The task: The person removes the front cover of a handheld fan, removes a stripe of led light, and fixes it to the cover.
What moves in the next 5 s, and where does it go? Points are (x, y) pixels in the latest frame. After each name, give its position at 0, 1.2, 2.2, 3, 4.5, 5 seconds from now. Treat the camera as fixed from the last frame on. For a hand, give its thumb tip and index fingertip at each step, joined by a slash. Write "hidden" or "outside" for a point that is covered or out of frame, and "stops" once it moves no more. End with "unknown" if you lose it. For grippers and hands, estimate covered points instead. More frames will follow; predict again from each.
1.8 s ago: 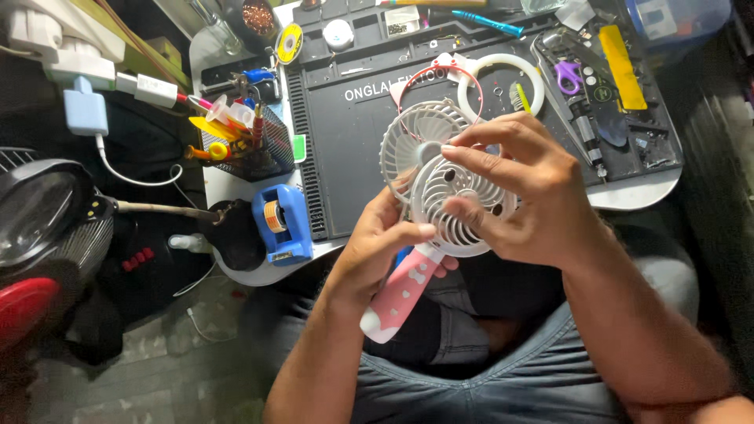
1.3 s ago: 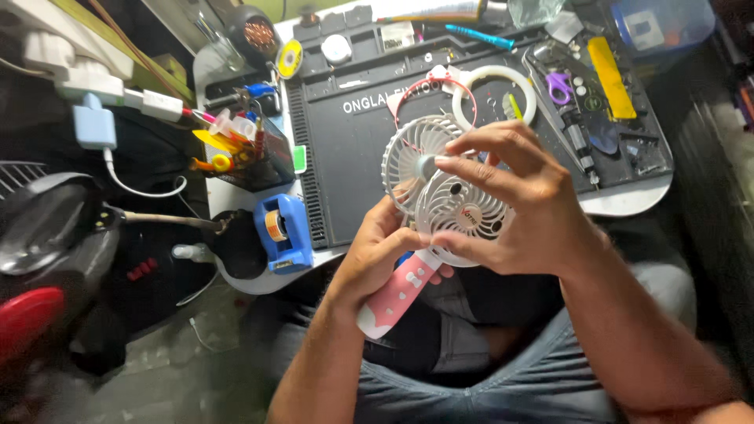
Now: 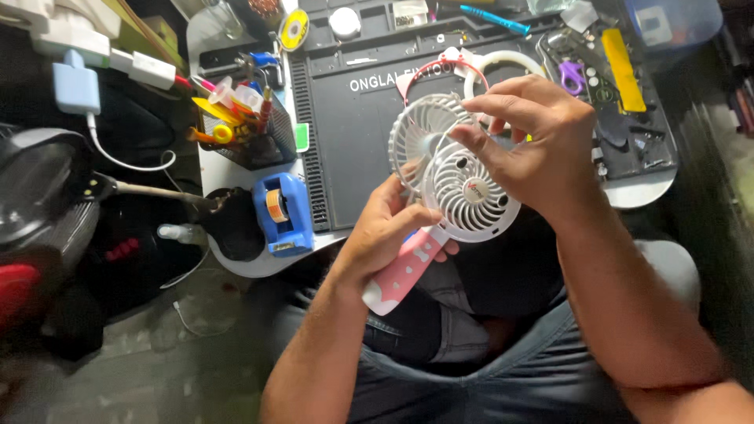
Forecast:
white fan front cover with pink handle: (463, 208) (464, 206) (464, 202) (461, 207) (458, 192) (457, 174)
white fan body with blades and battery: (424, 146) (427, 152) (422, 147) (420, 146) (412, 152) (399, 135)
thin LED light strip: hidden hidden hidden hidden (529, 217) (527, 200)
left hand: (440, 215)/(443, 171) (442, 218)/(447, 174) (443, 211)/(438, 164) (444, 214)/(433, 172) (436, 214)/(442, 207) (433, 198)/(432, 179)
right hand: (451, 128)/(465, 107) (447, 227)/(455, 113) (459, 211)/(452, 117) (457, 154)/(455, 130) (472, 131)/(482, 128) (468, 109)/(470, 119)

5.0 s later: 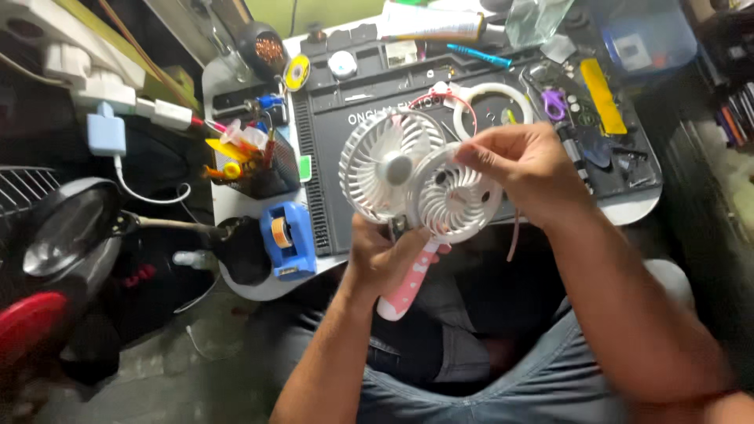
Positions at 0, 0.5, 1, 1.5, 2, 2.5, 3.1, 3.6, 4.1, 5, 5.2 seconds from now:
white fan front cover with pink handle: (450, 206) (448, 169) (443, 163) (448, 189) (452, 195) (445, 185) (432, 179) (429, 175) (418, 172) (415, 164) (416, 166)
white fan body with blades and battery: (395, 172) (385, 124) (371, 136) (382, 164) (389, 172) (373, 160) (357, 162) (347, 152) (336, 159) (329, 149) (330, 152)
thin LED light strip: (516, 230) (510, 191) (513, 187) (510, 212) (508, 209) (506, 207) (484, 196) (483, 198) (466, 197) (465, 178) (465, 179)
left hand: (429, 229)/(428, 211) (428, 186)/(429, 169) (428, 187)/(428, 179) (429, 210)/(412, 170) (433, 214)/(405, 172) (426, 208)/(388, 156) (418, 199)/(383, 153) (412, 202)/(404, 179) (404, 196)/(387, 170) (401, 189)/(380, 153) (405, 194)/(416, 189)
right hand: (456, 148)/(460, 156) (442, 97)/(448, 101) (471, 101)/(474, 92) (489, 133)/(470, 132) (512, 133)/(475, 139) (491, 146)/(483, 133) (486, 173)/(472, 134) (474, 197)/(470, 128) (463, 191)/(469, 145) (443, 208)/(464, 136) (439, 205)/(462, 137)

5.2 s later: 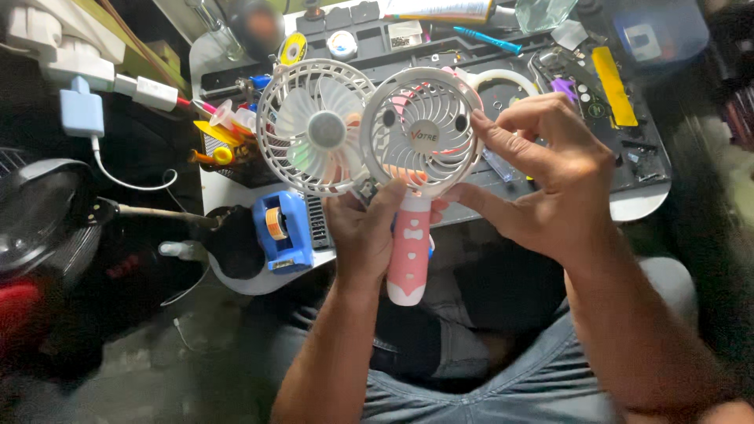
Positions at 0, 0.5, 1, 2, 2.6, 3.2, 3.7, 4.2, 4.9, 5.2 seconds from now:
white fan front cover with pink handle: (419, 150) (435, 161) (428, 155) (429, 158) (426, 159) (428, 162) (431, 163) (434, 170) (425, 165) (422, 160)
white fan body with blades and battery: (326, 133) (345, 135) (335, 134) (347, 140) (346, 141) (349, 141) (353, 132) (360, 136) (352, 141) (347, 133)
thin LED light strip: (474, 165) (482, 180) (476, 175) (459, 181) hidden hidden hidden hidden hidden hidden
left hand: (407, 180)/(418, 176) (422, 188)/(424, 192) (414, 184)/(411, 170) (415, 181)/(395, 147) (416, 180)/(398, 157) (414, 178)/(400, 161) (419, 184)/(403, 159) (422, 184)/(421, 174) (411, 182)/(394, 164) (407, 173)/(385, 158)
right hand: (444, 192)/(472, 119) (451, 206)/(489, 133) (452, 204)/(484, 125) (445, 182)/(455, 178) (441, 187)/(447, 181) (452, 187)/(454, 183) (457, 193)/(463, 189) (459, 209)/(468, 201) (450, 208)/(445, 191) (445, 196)/(437, 191)

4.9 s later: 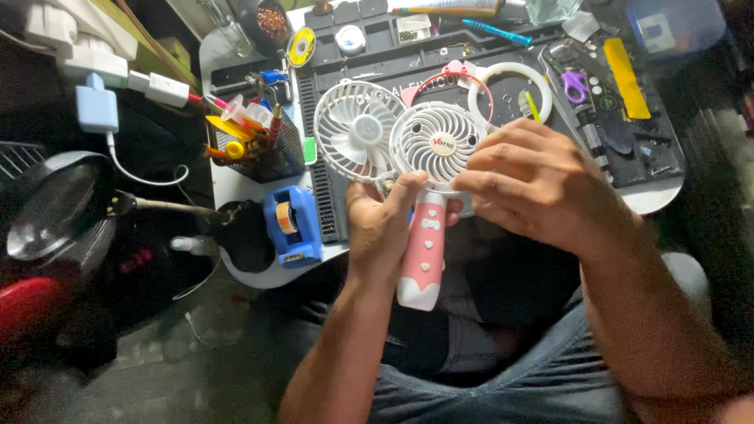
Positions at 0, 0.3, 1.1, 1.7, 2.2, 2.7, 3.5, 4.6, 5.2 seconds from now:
left hand: (423, 175)/(405, 158) (418, 167)/(396, 152) (420, 168)/(402, 160) (427, 173)/(406, 162) (430, 182)/(401, 170) (440, 192)/(410, 153) (443, 196)/(435, 179) (445, 185)/(421, 157) (433, 179)/(414, 160)
right hand: (463, 201)/(458, 184) (458, 189)/(449, 184) (454, 188)/(443, 188) (462, 202)/(448, 195) (474, 186)/(439, 198) (488, 195)/(454, 189) (484, 148)/(485, 102) (488, 155)/(486, 102) (476, 163)/(471, 97)

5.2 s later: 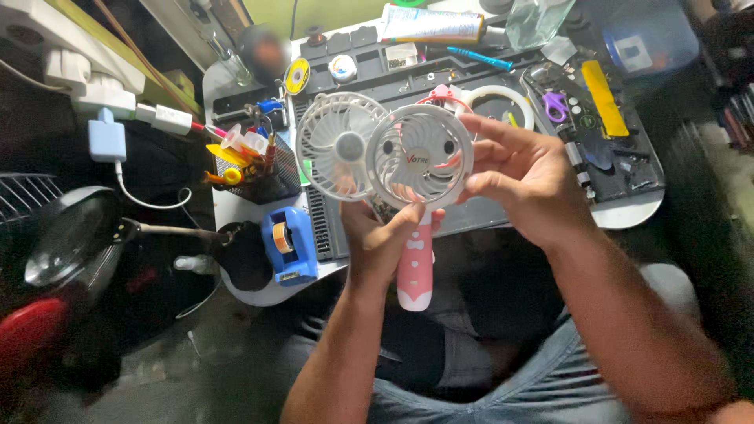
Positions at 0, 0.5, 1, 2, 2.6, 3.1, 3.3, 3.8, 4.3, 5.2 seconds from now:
white fan front cover with pink handle: (418, 171) (425, 167) (423, 167) (412, 188) (409, 186) (410, 184) (410, 181) (425, 201) (425, 207) (420, 201)
white fan body with blades and battery: (348, 150) (359, 153) (360, 146) (423, 114) (422, 114) (415, 111) (431, 120) (440, 158) (445, 164) (434, 161)
left hand: (425, 200)/(406, 182) (377, 183)/(391, 148) (367, 184)/(311, 162) (450, 213)/(448, 190) (431, 218)/(434, 206) (418, 207)/(426, 197) (411, 204)/(435, 190) (420, 203)/(425, 222) (420, 200)/(427, 220) (413, 196)/(416, 221)
right hand: (464, 185)/(458, 123) (452, 179)/(451, 123) (460, 170)/(462, 125) (467, 192)/(461, 151) (447, 206)/(456, 150) (445, 202)/(460, 140) (460, 185)/(458, 172) (444, 220)/(442, 213) (440, 233)/(435, 224) (437, 234)/(435, 222)

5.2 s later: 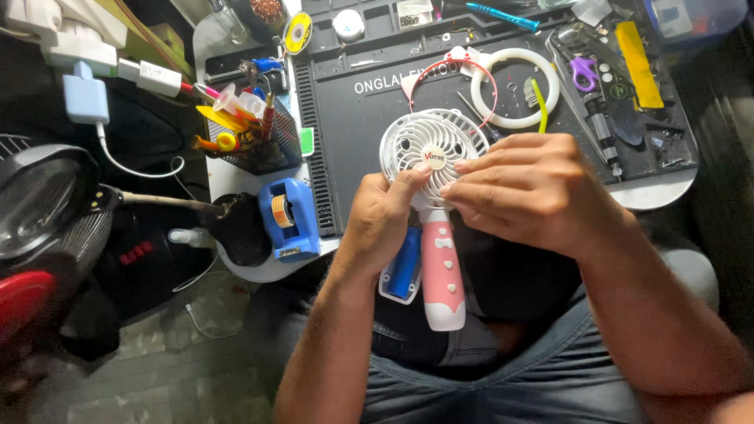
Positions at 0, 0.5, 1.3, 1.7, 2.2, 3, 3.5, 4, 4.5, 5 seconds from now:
white fan front cover with pink handle: (432, 173) (446, 176) (452, 179) (434, 170) (430, 167) (413, 149) (417, 148) (419, 151) (411, 150) (435, 169)
white fan body with blades and battery: (449, 128) (414, 267) (417, 274) (469, 129) (473, 116) (432, 71) (437, 64) (439, 63) (439, 65) (462, 85)
left hand: (424, 168)/(426, 196) (445, 177)/(452, 180) (455, 189)/(455, 190) (440, 200)/(453, 188) (436, 203)/(446, 189) (415, 197)/(441, 162) (423, 201)/(436, 181) (422, 196)/(439, 175) (410, 190)/(425, 166) (425, 187)/(441, 194)
right hand: (452, 210)/(449, 196) (453, 202)/(464, 195) (464, 207)/(476, 208) (464, 186)/(476, 169) (492, 158)/(489, 109) (449, 193)/(449, 110) (447, 188)/(444, 129) (450, 185)/(455, 120) (447, 188)/(448, 182) (508, 147)/(502, 116)

